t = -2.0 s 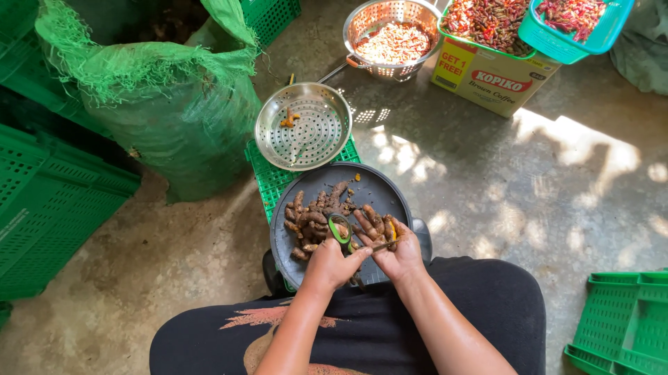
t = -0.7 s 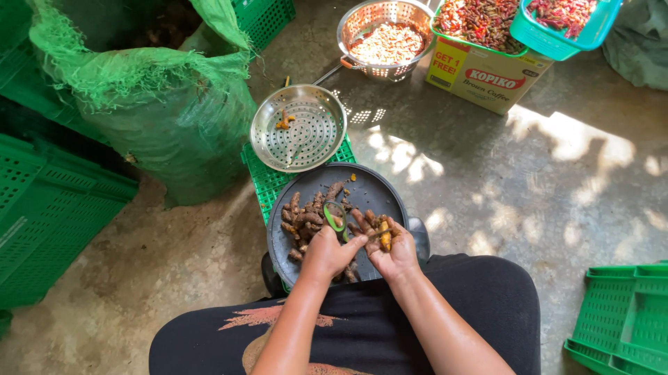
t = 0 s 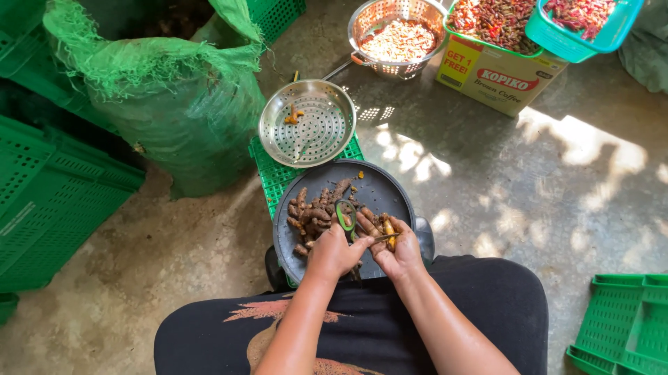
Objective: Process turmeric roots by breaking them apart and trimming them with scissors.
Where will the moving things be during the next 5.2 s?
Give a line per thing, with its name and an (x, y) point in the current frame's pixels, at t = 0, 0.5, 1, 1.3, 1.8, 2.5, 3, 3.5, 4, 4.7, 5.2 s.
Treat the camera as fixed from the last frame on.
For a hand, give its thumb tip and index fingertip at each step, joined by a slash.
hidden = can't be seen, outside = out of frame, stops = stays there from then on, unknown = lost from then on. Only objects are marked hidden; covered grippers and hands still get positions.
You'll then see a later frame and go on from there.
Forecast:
green and black handled scissors: (356, 236) (350, 234) (345, 236) (346, 229) (358, 238) (353, 229) (351, 234) (335, 226) (338, 231) (348, 229) (353, 230)
small partly peeled turmeric root: (389, 233) (390, 233) (392, 234) (388, 238) (395, 232) (388, 233) (386, 228) (369, 230) (400, 226) (398, 230) (398, 235)
left hand: (370, 240)/(345, 224) (359, 232)/(341, 227) (364, 237)/(342, 228) (359, 230)/(338, 221) (372, 236)/(351, 225) (366, 228)/(346, 219) (368, 233)/(353, 228) (355, 227)/(346, 223) (350, 226)/(344, 227) (360, 229)/(349, 231) (368, 230)/(351, 229)
right hand: (390, 218)/(382, 218) (417, 209)/(380, 217) (391, 211)/(378, 208) (389, 219)/(381, 216) (400, 210)/(389, 216) (407, 208)/(383, 220) (392, 214)/(386, 210) (375, 222)/(368, 221) (397, 214)/(390, 199) (396, 217)/(388, 207) (408, 209)/(388, 211)

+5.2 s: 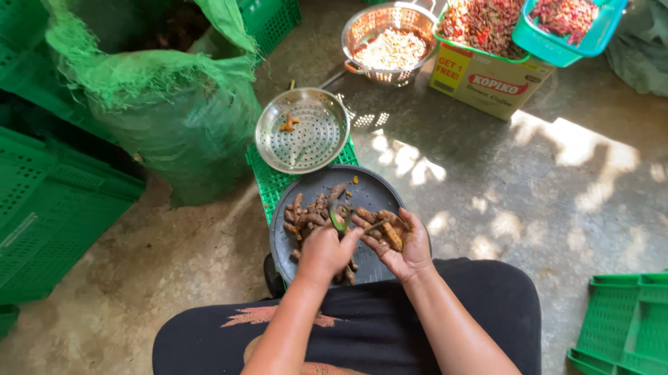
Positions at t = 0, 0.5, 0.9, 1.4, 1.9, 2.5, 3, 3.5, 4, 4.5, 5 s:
green and black handled scissors: (348, 231) (355, 239) (343, 234) (338, 237) (344, 235) (357, 239) (365, 243) (367, 245) (344, 233) (346, 228) (346, 229)
left hand: (361, 231)/(346, 231) (372, 241)/(352, 238) (362, 238)/(339, 232) (351, 237)/(335, 237) (354, 237)/(348, 237) (361, 241)/(360, 237) (371, 244)/(366, 243) (379, 249)/(371, 249) (358, 239)/(346, 238) (357, 234)/(344, 228) (355, 235)/(341, 227)
right hand: (400, 210)/(381, 213) (399, 207)/(380, 214) (383, 216)/(372, 212) (381, 219)/(368, 207) (389, 213)/(361, 209) (413, 214)/(371, 214) (413, 223)/(382, 214) (402, 211)/(365, 211) (392, 215)/(369, 214) (396, 217)/(365, 219) (394, 209)/(365, 216)

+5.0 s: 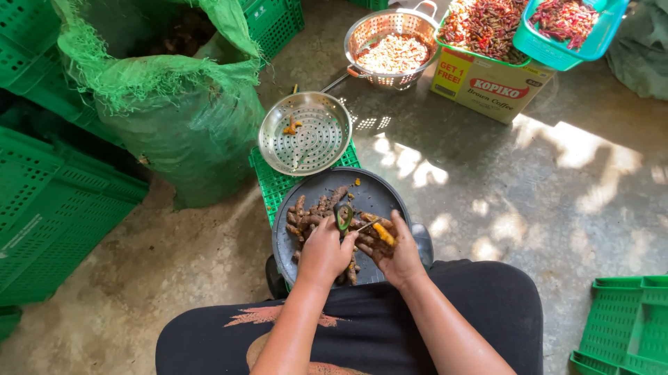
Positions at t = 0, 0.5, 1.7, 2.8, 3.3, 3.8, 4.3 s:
right hand: (396, 210)/(367, 217) (395, 209)/(372, 220) (386, 227)/(375, 220) (379, 235)/(370, 211) (379, 240)/(370, 216) (387, 237)/(367, 213) (369, 244)/(376, 223)

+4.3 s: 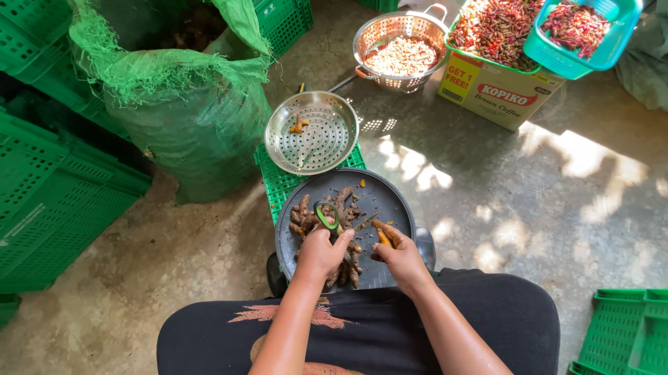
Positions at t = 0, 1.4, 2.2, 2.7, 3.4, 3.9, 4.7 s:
green and black handled scissors: (339, 231) (353, 235) (354, 243) (357, 245) (337, 233) (340, 233) (262, 206)
small partly peeled turmeric root: (383, 237) (381, 239) (390, 240) (394, 240) (394, 241) (390, 243) (325, 165)
left hand: (350, 232)/(341, 234) (360, 240)/(349, 238) (365, 246)/(354, 244) (369, 248)/(356, 247) (342, 239)/(331, 236) (342, 240)/(331, 229) (270, 199)/(266, 196)
right hand: (372, 245)/(379, 225) (372, 245)/(373, 230) (373, 236)/(379, 227) (375, 237)/(384, 234) (408, 215)/(374, 218) (380, 254)/(388, 222) (334, 184)/(337, 175)

